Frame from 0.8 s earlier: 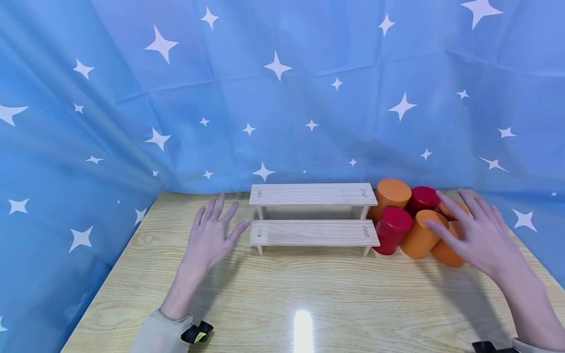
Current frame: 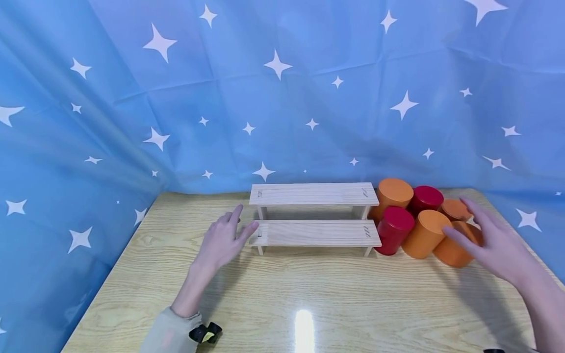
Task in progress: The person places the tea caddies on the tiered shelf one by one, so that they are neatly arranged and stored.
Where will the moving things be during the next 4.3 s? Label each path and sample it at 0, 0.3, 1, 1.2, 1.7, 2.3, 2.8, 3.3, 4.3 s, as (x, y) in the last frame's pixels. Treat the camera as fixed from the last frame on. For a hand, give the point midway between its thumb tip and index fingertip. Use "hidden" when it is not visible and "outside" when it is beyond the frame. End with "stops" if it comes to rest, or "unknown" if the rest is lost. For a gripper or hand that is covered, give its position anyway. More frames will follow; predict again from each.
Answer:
short wide orange tea caddy: (457, 245) (457, 245) (457, 245) (456, 244) (457, 243) (485, 225) (497, 211) (459, 212) (353, 236)
left hand: (255, 214) (258, 215) (266, 220) (268, 223) stops
right hand: (459, 213) (461, 217) (467, 236) (467, 237) (467, 237) (495, 219) (514, 201) (473, 206) (360, 231)

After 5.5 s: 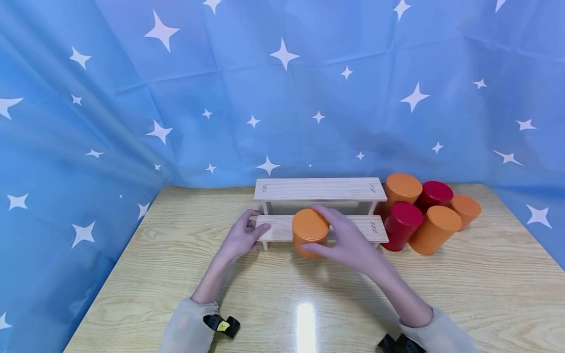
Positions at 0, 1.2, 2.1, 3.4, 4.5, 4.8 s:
short wide orange tea caddy: (311, 232) (285, 218) stops
right hand: (313, 227) (287, 212) (297, 209) (380, 199) (444, 207) (441, 213)

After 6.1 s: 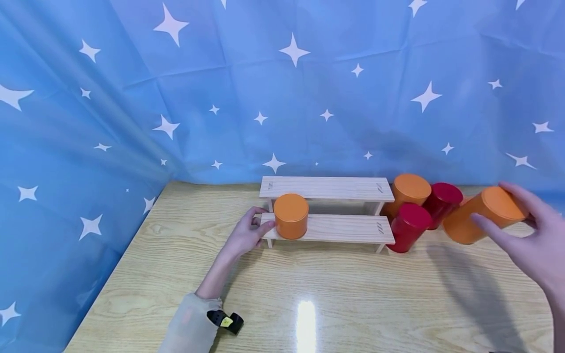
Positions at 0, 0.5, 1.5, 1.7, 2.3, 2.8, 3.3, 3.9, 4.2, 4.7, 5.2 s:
tall slim orange tea caddy: (485, 215) (481, 201) (371, 215) (358, 218) (338, 221) (331, 216) (327, 211) stops
right hand: (496, 197) (497, 186) (379, 206) (364, 208) (341, 210) (334, 205) (329, 200) (327, 198) (331, 199) (352, 198) (380, 197)

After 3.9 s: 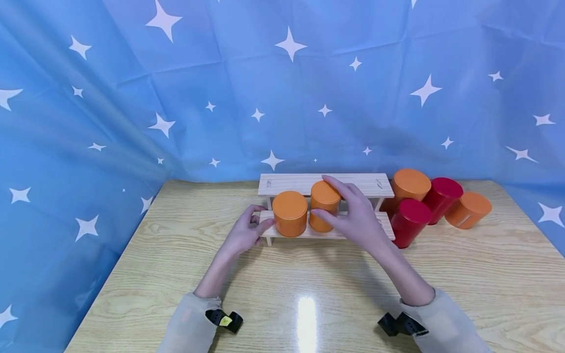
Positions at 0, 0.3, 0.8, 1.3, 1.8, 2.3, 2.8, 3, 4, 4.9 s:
red tea caddy: (410, 223) (410, 223) (410, 223) (410, 223) (410, 223) (410, 223) (408, 222) (409, 222) (411, 215) (369, 215)
right hand: (326, 195) (330, 196) (351, 195) (379, 193) (402, 197) (415, 205) (413, 213) (414, 213) (420, 202) (374, 203)

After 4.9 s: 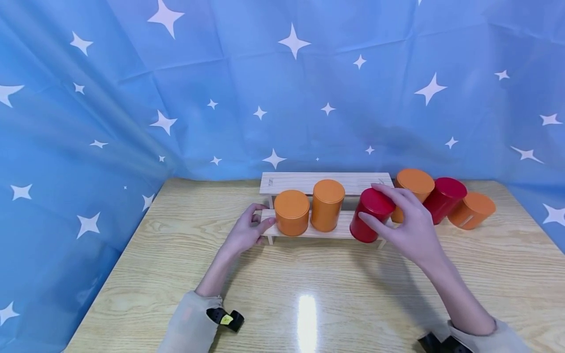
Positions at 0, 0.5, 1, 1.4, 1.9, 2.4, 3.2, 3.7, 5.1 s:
red tea caddy: (372, 215) (365, 208) stops
small orange tea caddy: (472, 211) (472, 211) (472, 211) (472, 211) (472, 211) (472, 211) (472, 211) (471, 211) (512, 195)
right hand: (377, 202) (370, 197) (368, 194) (382, 193) (420, 186) (449, 187) (465, 197) (476, 200) (525, 184)

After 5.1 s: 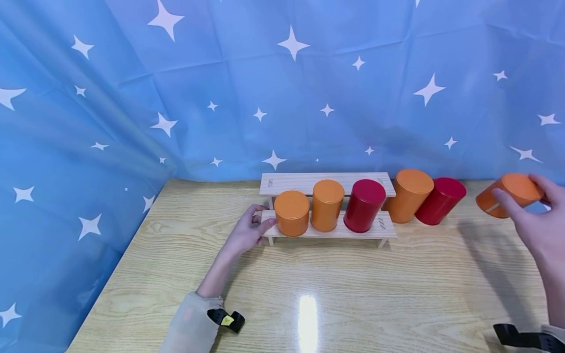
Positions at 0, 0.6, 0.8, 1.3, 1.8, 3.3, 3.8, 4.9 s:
small orange tea caddy: (509, 195) (483, 177) (465, 174) (414, 166) (368, 158) (295, 166) (291, 170) (289, 171)
right hand: (524, 184) (498, 165) (475, 161) (426, 156) (375, 146) (297, 155) (293, 158) (293, 161)

